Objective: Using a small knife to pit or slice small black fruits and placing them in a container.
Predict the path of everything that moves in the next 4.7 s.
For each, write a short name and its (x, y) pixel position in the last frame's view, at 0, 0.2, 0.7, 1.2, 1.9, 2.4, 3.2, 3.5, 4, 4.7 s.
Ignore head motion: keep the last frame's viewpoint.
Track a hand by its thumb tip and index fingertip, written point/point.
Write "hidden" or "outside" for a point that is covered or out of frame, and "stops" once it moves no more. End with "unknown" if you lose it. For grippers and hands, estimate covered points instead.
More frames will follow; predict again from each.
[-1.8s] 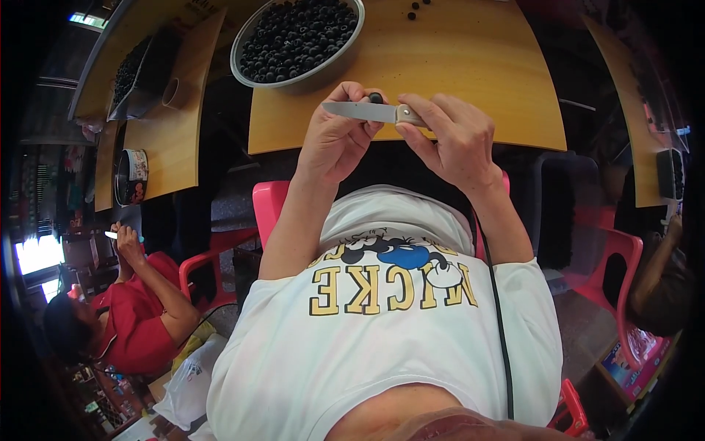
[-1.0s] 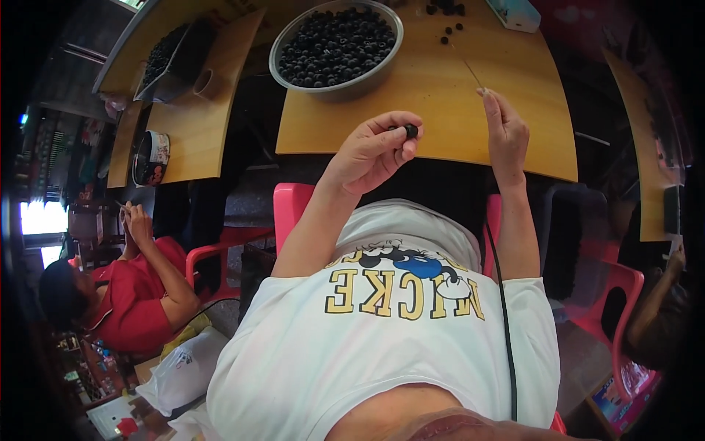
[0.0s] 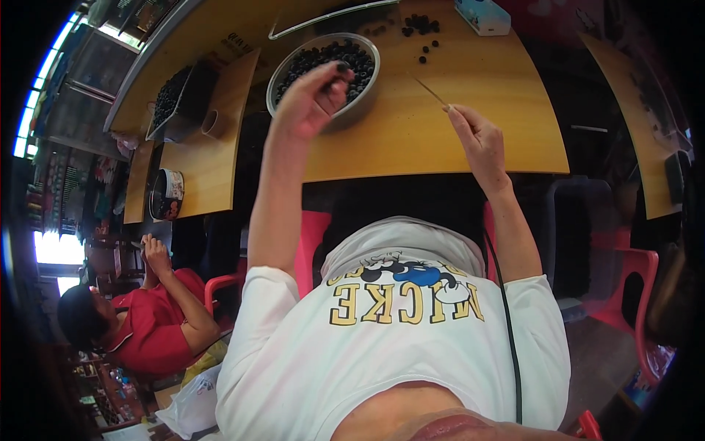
small knife with pale handle: (442, 101) (430, 121) (410, 154) (401, 148) (412, 127) (456, 96) (471, 97) (477, 97) (455, 104) (410, 162)
small black fruit: (391, 143) (391, 142) hidden hidden (360, 140) hidden hidden hidden hidden hidden
small black fruit: (343, 68) (408, 122) (414, 138) (391, 132) (381, 137) (391, 151) hidden hidden hidden hidden
left hand: (329, 63)/(341, 67) (392, 118)/(402, 126) (398, 134)/(409, 133) (378, 128)/(391, 122) (370, 139)/(372, 133) (378, 139)/(390, 133) outside (338, 41)/(340, 40) (346, 74)/(345, 68) (406, 141)/(413, 133)
right hand: (453, 114)/(453, 110) (426, 136)/(427, 113) (425, 149)/(417, 129) (414, 156)/(418, 132) (427, 137)/(430, 124) (464, 105)/(465, 102) (479, 108)/(470, 102) (485, 107)/(479, 104) (467, 113)/(466, 110) (428, 154)/(420, 135)

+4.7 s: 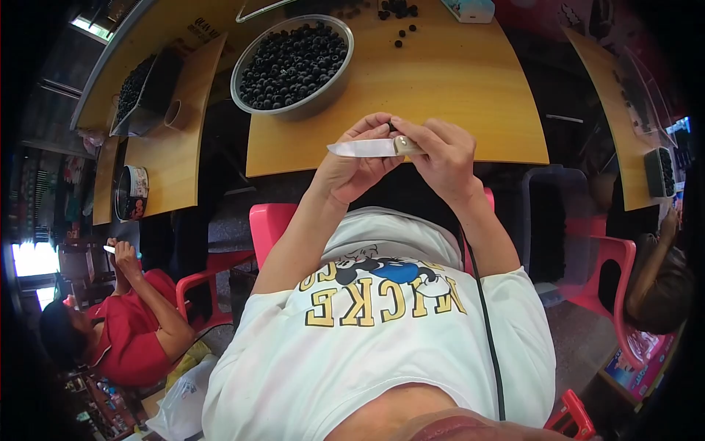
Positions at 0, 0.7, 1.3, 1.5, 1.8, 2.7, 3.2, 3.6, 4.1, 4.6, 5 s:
small knife with pale handle: (387, 148) (378, 138) (378, 136) (381, 133) (382, 127) (423, 90) (419, 91) (420, 91) (389, 128) (390, 127) (449, 78)
small black fruit: (392, 126) (369, 123) (365, 122) (364, 122) (359, 118) hidden hidden (334, 97) hidden hidden hidden
small black fruit: hidden hidden hidden hidden hidden hidden hidden (348, 78) (377, 113) (372, 116) (360, 114)
left hand: (382, 125)/(388, 117) (354, 121)/(366, 113) (349, 120)/(359, 112) (349, 122)/(358, 115) (348, 121)/(350, 115) (251, 53)/(250, 53) (261, 56)/(263, 55) (329, 79)/(341, 69) (363, 112)/(372, 105) (358, 123)/(366, 109) (355, 119)/(363, 102)
right hand: (405, 139)/(397, 120) (389, 146)/(398, 123) (391, 144)/(398, 124) (392, 142)/(398, 122) (393, 137)/(399, 119) (433, 99)/(437, 96) (429, 100)/(434, 95) (429, 101)/(433, 99) (401, 136)/(407, 113) (399, 137)/(406, 114) (453, 90)/(454, 80)

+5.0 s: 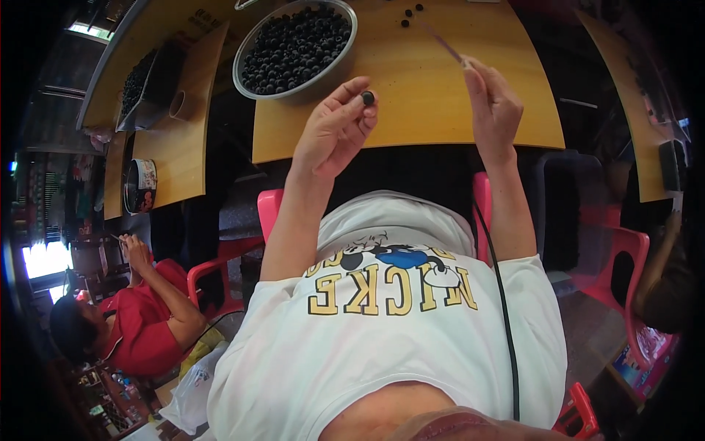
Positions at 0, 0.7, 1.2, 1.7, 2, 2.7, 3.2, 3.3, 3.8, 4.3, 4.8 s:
small knife with pale handle: (459, 60) (440, 70) (442, 67) (412, 93) (389, 116) (417, 84) (451, 64) (448, 66) (454, 65) (449, 67) (446, 67)
small black fruit: hidden hidden (312, 28) (371, 97) (375, 100) (364, 108) (297, 64) hidden hidden hidden hidden
left hand: (361, 104)/(370, 85) (306, 45)/(297, 46) (305, 35)/(318, 31) (360, 99)/(374, 88) (361, 101)/(371, 93) (355, 111)/(352, 102) (282, 57)/(295, 55) (271, 18)/(284, 16) outside (290, 37)/(297, 31) (314, 17)/(311, 13)
right hand: (464, 72)/(465, 62) (451, 80)/(454, 76) (452, 78)/(454, 75) (428, 100)/(430, 89) (403, 126)/(409, 101) (426, 98)/(435, 82) (461, 74)/(462, 71) (457, 76)/(458, 73) stops

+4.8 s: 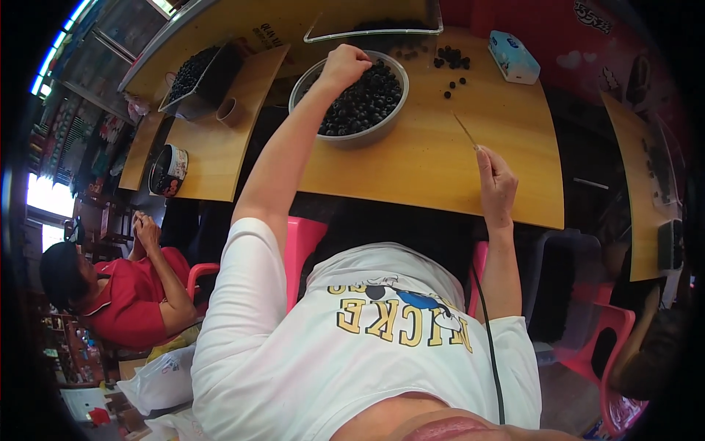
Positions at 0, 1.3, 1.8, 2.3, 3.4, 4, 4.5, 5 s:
small knife with pale handle: (474, 142) (434, 171) (421, 194) (423, 182) (475, 140) (470, 142) (463, 142) (419, 184)
small black fruit: hidden hidden hidden hidden hidden hidden (422, 153) (410, 160)
left hand: (371, 67)/(368, 62) (414, 163)/(422, 158) (418, 165)/(427, 159) (404, 165)/(415, 159) (340, 93)/(345, 90) (348, 90)/(350, 87) (408, 146)/(424, 140) (399, 158)/(409, 149)
right hand: (482, 152)/(482, 149) (446, 179)/(449, 162) (442, 189)/(439, 173) (432, 190)/(442, 170) (483, 149)/(483, 145) (476, 152)/(478, 148) (472, 153)/(470, 148) (433, 190)/(438, 172)

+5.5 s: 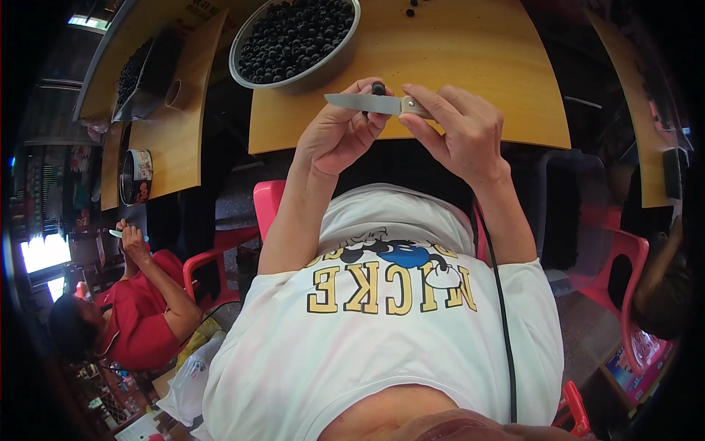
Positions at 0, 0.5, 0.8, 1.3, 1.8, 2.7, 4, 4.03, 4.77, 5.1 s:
small knife with pale handle: (391, 105) (393, 102) (394, 100) (450, 52) (450, 56) (430, 66) (435, 65) (450, 56) (454, 51) (457, 52)
small black fruit: hidden hidden hidden hidden hidden (333, 65) (360, 107) (358, 106) hidden hidden
left hand: (359, 88)/(374, 82) (358, 85)/(372, 86) (358, 87)/(372, 88) (359, 87)/(378, 83) (266, 47)/(276, 40) (313, 62)/(333, 50) (340, 99)/(356, 95) (339, 99)/(357, 94) outside outside

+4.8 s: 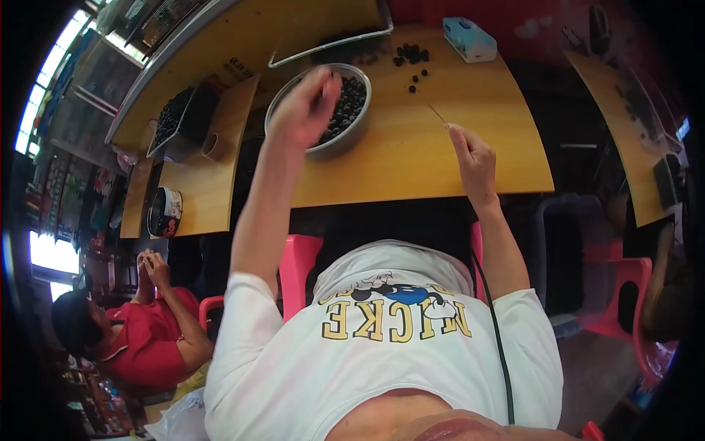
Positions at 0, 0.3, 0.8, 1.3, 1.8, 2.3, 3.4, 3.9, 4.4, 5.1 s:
small knife with pale handle: (444, 121) (447, 122) (457, 120) (459, 122) (449, 122) (445, 123) (422, 132) (412, 155) (394, 187) (384, 179)
left hand: (320, 72)/(326, 74) outside/(300, 9) (541, 258)/(537, 234) (519, 435)/(534, 410) (339, 98)/(345, 88) (350, 100)/(352, 92) (302, 138)/(310, 122) (375, 162)/(379, 151) (384, 164)/(390, 159) (361, 167)/(371, 159)
right hand: (452, 131)/(451, 127) (457, 129)/(456, 127) (463, 126)/(459, 123) (465, 126)/(461, 123) (456, 128)/(456, 126) (453, 130)/(454, 127) (429, 141)/(424, 135) (409, 165)/(406, 153) (408, 180)/(402, 160) (395, 187)/(400, 165)

